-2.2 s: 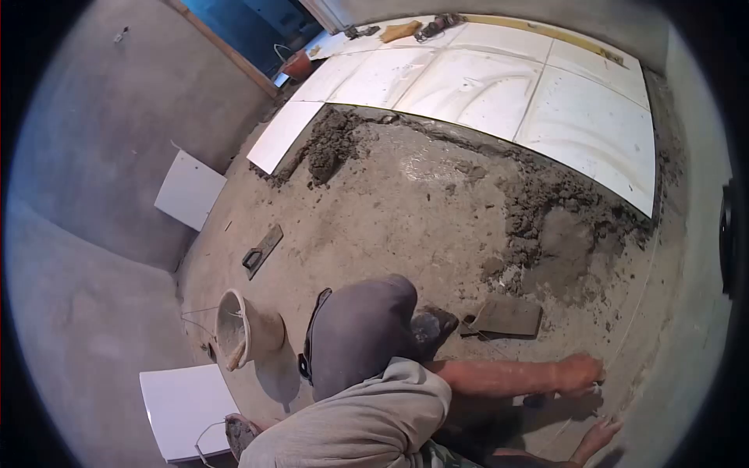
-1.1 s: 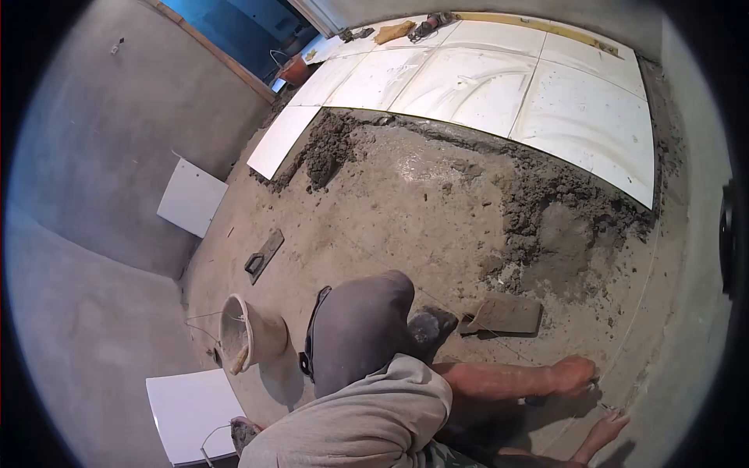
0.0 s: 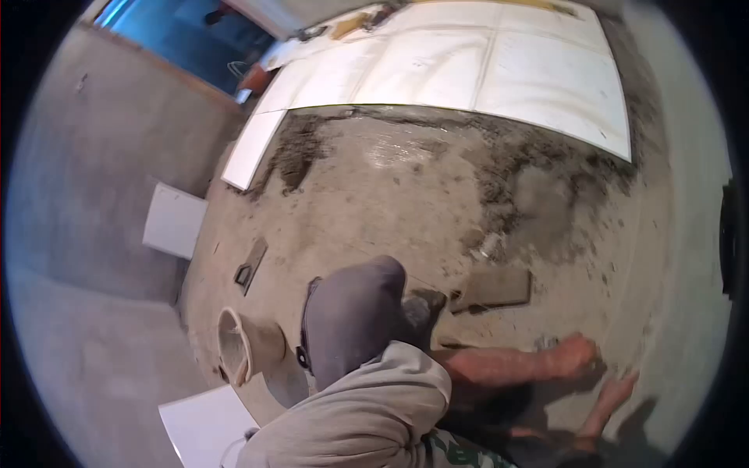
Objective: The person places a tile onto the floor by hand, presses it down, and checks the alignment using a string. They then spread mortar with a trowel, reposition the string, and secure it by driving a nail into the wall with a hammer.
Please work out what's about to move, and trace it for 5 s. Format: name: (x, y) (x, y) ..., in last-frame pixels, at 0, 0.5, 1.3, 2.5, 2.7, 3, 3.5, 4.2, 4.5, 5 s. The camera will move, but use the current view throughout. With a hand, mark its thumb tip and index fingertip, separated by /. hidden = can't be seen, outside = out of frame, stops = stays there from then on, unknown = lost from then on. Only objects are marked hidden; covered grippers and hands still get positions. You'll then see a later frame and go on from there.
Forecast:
thin guide string: (506, 320) (511, 319) (512, 317) hidden hidden hidden hidden hidden hidden (482, 324)
left hand: (587, 366)/(586, 359) (609, 360)/(615, 351) (616, 364)/(615, 362) (611, 367)/(611, 365) (612, 366)/(611, 366) (612, 366)/(612, 365) (612, 367)/(612, 366) (618, 364)/(616, 364) (618, 377)/(613, 377) (615, 378)/(613, 378)
right hand: (623, 372)/(634, 368) (622, 368)/(631, 370) (626, 367)/(633, 367) (626, 372)/(631, 372) (624, 382)/(630, 382) (587, 421)/(588, 422) (543, 428)/(549, 422) (520, 426)/(525, 430) (626, 378)/(631, 379) (626, 381)/(630, 378)

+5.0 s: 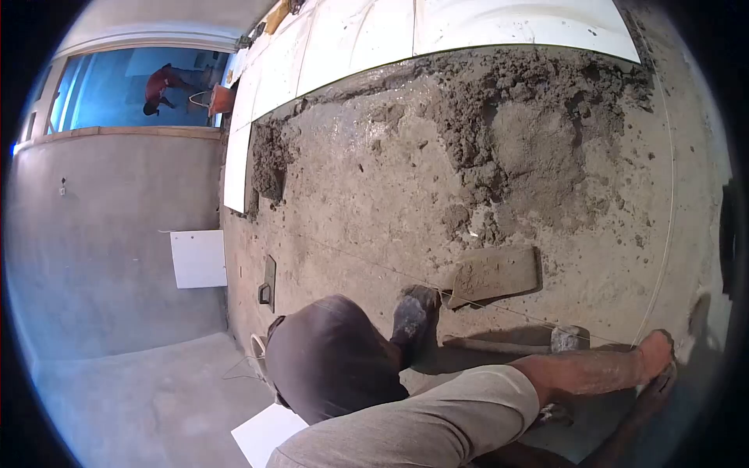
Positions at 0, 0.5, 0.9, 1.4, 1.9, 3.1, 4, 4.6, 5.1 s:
claw hammer: (552, 415) (552, 415) (552, 415) (552, 415) (552, 415) (575, 453) (644, 438) (644, 417) (647, 422)
thin guide string: (497, 307) (498, 307) (495, 309) (499, 311) (536, 331) (544, 345) stops
right hand: (668, 371)/(674, 362) (664, 370)/(669, 367) (666, 369)/(669, 358) (668, 367)/(672, 356) (670, 370)/(671, 367) (563, 464)/(562, 454) (617, 452)/(605, 446) (623, 440)/(606, 438) (626, 444)/(608, 440)

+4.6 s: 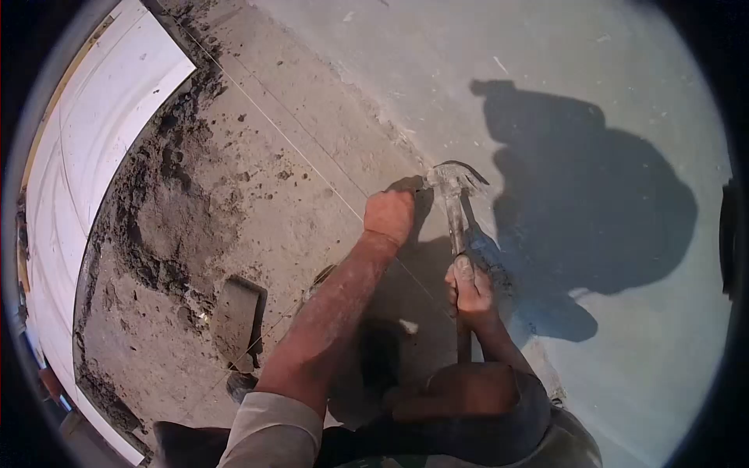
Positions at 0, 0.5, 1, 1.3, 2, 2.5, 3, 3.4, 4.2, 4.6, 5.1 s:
claw hammer: (456, 228) (464, 226) (473, 225) (466, 224) (466, 225) (409, 364) (381, 374) (366, 359) stops
thin guide string: (272, 328) (271, 327) (272, 326) (272, 325) (272, 328) (326, 281) stops
left hand: (405, 202)/(403, 204) (406, 201)/(403, 203) (405, 200)/(402, 203) (406, 202)/(403, 204) (408, 197)/(403, 201) (357, 188)/(348, 177) (359, 240)/(353, 235) (348, 240)/(348, 236) (318, 229)/(317, 225) (294, 217)/(295, 219) (305, 221)/(303, 221)
right hand: (464, 262)/(451, 281) (469, 259)/(455, 279) (478, 261)/(458, 282) (478, 255)/(460, 283) (475, 255)/(463, 280) (434, 426)/(419, 427) (420, 431)/(403, 430) (425, 317)/(426, 299) (393, 311)/(411, 279) (391, 310)/(413, 275) (410, 364)/(413, 346)

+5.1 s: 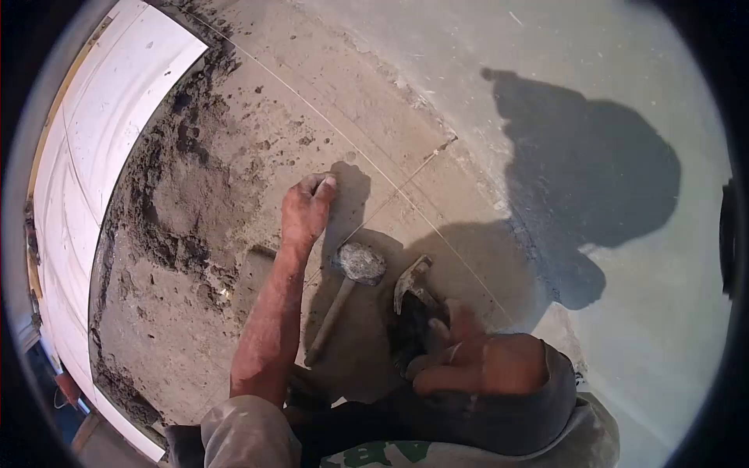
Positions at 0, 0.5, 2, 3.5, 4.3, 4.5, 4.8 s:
claw hammer: (426, 300) (468, 285) (444, 330) (437, 304) (494, 197) (499, 186) (498, 183)
steel nail: (433, 154) (433, 154) (433, 154) (433, 154) (433, 154) (433, 154) (446, 141)
thin guide string: (360, 227) (360, 227) (360, 227) (360, 227) (360, 227) (360, 227) (293, 302)
left hand: (331, 181)/(328, 183) (348, 212)/(336, 210) (338, 250)/(321, 247) (332, 229)/(326, 224) (355, 225)/(347, 218) (385, 195)/(375, 179) (446, 157)/(443, 138)
right hand: (442, 327)/(444, 307) (466, 331)/(465, 327) (465, 394)/(436, 392) (459, 331)/(458, 315) (496, 204)/(490, 213) (500, 194)/(494, 202) (497, 191)/(496, 202)

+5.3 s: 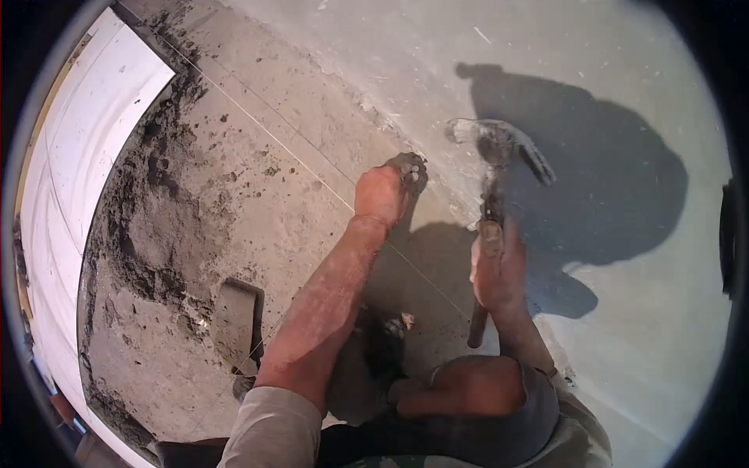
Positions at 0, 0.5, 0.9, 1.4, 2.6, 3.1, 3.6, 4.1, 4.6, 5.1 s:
claw hammer: (493, 199) (464, 210) (461, 264) (389, 376) (395, 334) (389, 348) stops
steel nail: (415, 168) (411, 168) (402, 179) stops
thin guide string: (260, 337) (262, 338) (326, 268) stops
left hand: (406, 184)/(401, 179) (403, 183)/(403, 176) (372, 159)/(366, 149) (337, 228)/(331, 224) (309, 220)/(316, 226) (310, 220)/(315, 225) (306, 219)/(312, 219) (305, 218)/(313, 219) unknown
right hand: (475, 228)/(477, 221) (459, 230)/(468, 223) (462, 284)/(463, 285) (429, 425)/(401, 427) (408, 321)/(415, 306) (413, 298)/(412, 282) (414, 228)/(398, 199) (408, 232)/(394, 203) stops

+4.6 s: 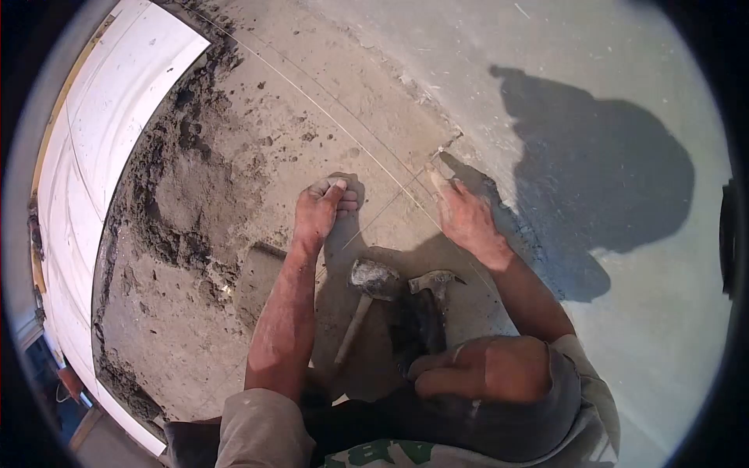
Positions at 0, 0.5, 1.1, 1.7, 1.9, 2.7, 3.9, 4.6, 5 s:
claw hammer: (438, 297) (438, 297) (438, 297) (438, 297) (433, 293) (443, 344) outside outside outside
rubber mallet with wooden handle: (364, 302) (364, 302) (364, 302) (364, 302) (364, 302) (366, 300) (339, 436) (328, 421) (305, 434)
mortar-covered trowel: (258, 281) (258, 281) (258, 281) (258, 281) (258, 281) (258, 281) (258, 281) (209, 237) (332, 384)
right hand: (443, 203)/(436, 170) (441, 203)/(434, 171) (439, 202)/(434, 168) (425, 261)/(427, 241) (438, 294)/(445, 286) (462, 350)/(470, 342) (308, 418)/(303, 409) (205, 267)/(194, 249) (327, 381)/(322, 358)

